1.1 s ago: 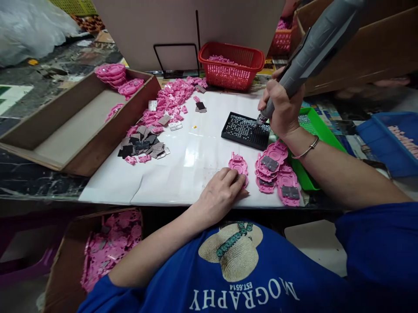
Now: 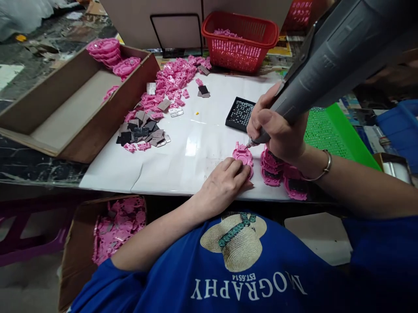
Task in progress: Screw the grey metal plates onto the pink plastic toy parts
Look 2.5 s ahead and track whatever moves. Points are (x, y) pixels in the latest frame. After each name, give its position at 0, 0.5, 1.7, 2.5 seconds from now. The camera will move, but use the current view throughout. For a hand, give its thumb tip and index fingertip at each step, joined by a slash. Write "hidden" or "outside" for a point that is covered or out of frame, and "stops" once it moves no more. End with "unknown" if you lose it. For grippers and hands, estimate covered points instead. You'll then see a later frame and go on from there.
grey electric screwdriver: (320, 74) (383, 16) outside outside
pink plastic toy part: (243, 159) (242, 159) (274, 153) (250, 153)
stack of pink toy parts with grey plates: (272, 166) (272, 166) (282, 170) (252, 176)
small stack of pink toy parts with grey plates: (296, 183) (296, 183) (292, 184) (267, 188)
left hand: (252, 184)/(252, 171) (251, 180)/(252, 169) (293, 171)/(281, 153) (269, 174)/(253, 150)
right hand: (255, 113)/(263, 107) (333, 40)/(332, 30) (273, 189)/(280, 169) (258, 187)/(259, 174)

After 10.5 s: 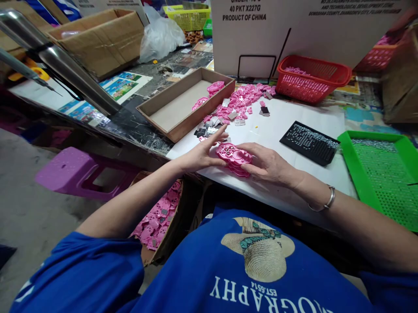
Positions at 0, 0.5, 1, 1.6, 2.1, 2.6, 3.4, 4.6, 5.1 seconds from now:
pink toy shell with metal contacts: (233, 154) (253, 141) (308, 188) (319, 194) (335, 191) stops
pink toy shell with metal contacts: hidden hidden (271, 158) (294, 169) (295, 179) (321, 178) (316, 186) (306, 179) (306, 179)
pink toy shell with metal contacts: hidden (232, 156) (237, 160) (241, 164) (241, 164) (241, 164) (241, 164) (238, 167) (235, 164)
left hand: (227, 165)/(229, 125) (224, 163)/(225, 127) (257, 171)/(260, 144) (282, 176)/(287, 156) (283, 188)/(297, 153) (284, 183)/(294, 147) (293, 190)/(304, 162) (232, 173)/(243, 155) (217, 160)/(228, 151)
right hand: (243, 165)/(235, 149) (261, 159)/(263, 127) (324, 188)/(305, 176) (321, 197)/(304, 184) (297, 184)/(283, 165) (332, 177)/(310, 158) (327, 176)/(301, 167) (258, 172)/(270, 168) (244, 167)/(246, 156)

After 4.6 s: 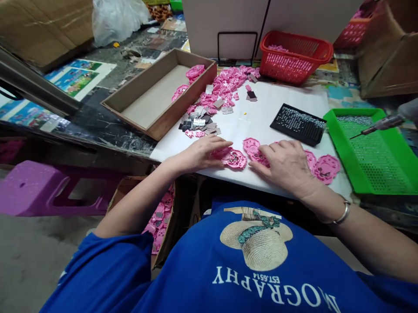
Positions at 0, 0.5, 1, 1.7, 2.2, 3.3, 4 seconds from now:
pink toy shell with metal contacts: (326, 169) (326, 169) (326, 169) (323, 170) (322, 168) (316, 174) (316, 174)
pink toy shell with metal contacts: (308, 162) (308, 162) (308, 162) (308, 166) (308, 161) (300, 167) (300, 167)
pink toy shell with metal contacts: (255, 151) (252, 153) (256, 154) (263, 156) stops
pink toy shell with metal contacts: (231, 158) (228, 156) (236, 154) (245, 154) stops
pink toy shell with metal contacts: hidden (207, 146) (213, 157) (224, 155) (226, 150) stops
pink toy shell with metal contacts: hidden hidden hidden hidden hidden (176, 94) (155, 82)
pink toy shell with metal contacts: hidden hidden hidden hidden hidden (177, 91) (158, 74)
left hand: (225, 165)/(235, 146) (208, 155)/(219, 143) (207, 153)/(224, 151) (237, 170)/(233, 135) (228, 139)/(225, 112) (187, 92)/(178, 90) (156, 74)/(157, 70)
right hand: (252, 162)/(264, 155) (237, 158)/(238, 146) (229, 166)/(242, 156) (300, 170)/(306, 149) (299, 170)/(303, 146) (245, 136)/(240, 130) (252, 134)/(246, 130)

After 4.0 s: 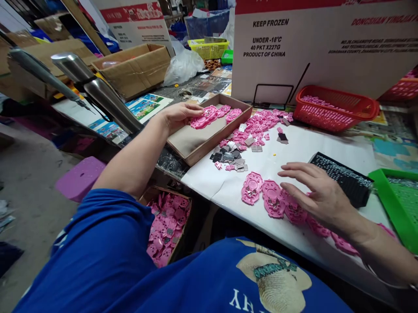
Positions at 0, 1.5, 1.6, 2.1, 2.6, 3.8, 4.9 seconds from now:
pink toy shell with metal contacts: (202, 120) (226, 181) stops
pink toy shell with metal contacts: (205, 115) (222, 172) (222, 170) (242, 147) (238, 149) (260, 133) (255, 140)
small grey metal plates: hidden hidden hidden (221, 156) (229, 154) (244, 157) (242, 146)
left hand: (204, 115)/(206, 112) (206, 174)/(207, 156) (206, 174)/(207, 156) (214, 164)/(221, 153) (221, 159)/(228, 150) (240, 166)/(246, 160) (240, 156)/(239, 152)
right hand: (284, 183)/(278, 176) (232, 172)/(212, 178) (231, 172)/(214, 177) (243, 162)/(235, 153) (236, 159)/(232, 152) (257, 146)/(258, 131) (251, 144)/(252, 137)

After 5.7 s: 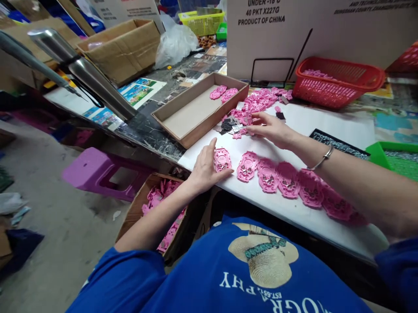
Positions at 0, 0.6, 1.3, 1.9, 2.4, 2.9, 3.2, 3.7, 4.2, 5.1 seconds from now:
pink toy shell with metal contacts: (356, 215) (356, 215) (356, 215) (356, 215) (364, 213) (377, 220) (370, 214) (365, 213) stops
pink toy shell with metal contacts: (222, 161) (231, 165) stops
pink toy shell with metal contacts: (248, 121) (234, 134) (212, 157) stops
small grey metal plates: (227, 126) (227, 126) (227, 126) (227, 126) (227, 126) (227, 126) (227, 126) (229, 124) (232, 122) (225, 111)
left hand: (233, 171)/(217, 137) (228, 169)/(216, 135) (202, 164)/(191, 144) (225, 175)/(214, 145) (295, 216)/(306, 187) (336, 219)/(341, 209) (324, 213)/(339, 207) (250, 120)/(252, 120) (230, 130)/(235, 117) (233, 117)/(229, 114)
right hand: (245, 128)/(246, 118) (236, 144)/(229, 130) (215, 158)/(209, 149) (328, 156)/(316, 147) (332, 218)/(347, 184) (353, 226)/(346, 193) (347, 220)/(349, 189) (301, 155)/(291, 148) (249, 133)/(246, 127) (272, 128)/(268, 121)

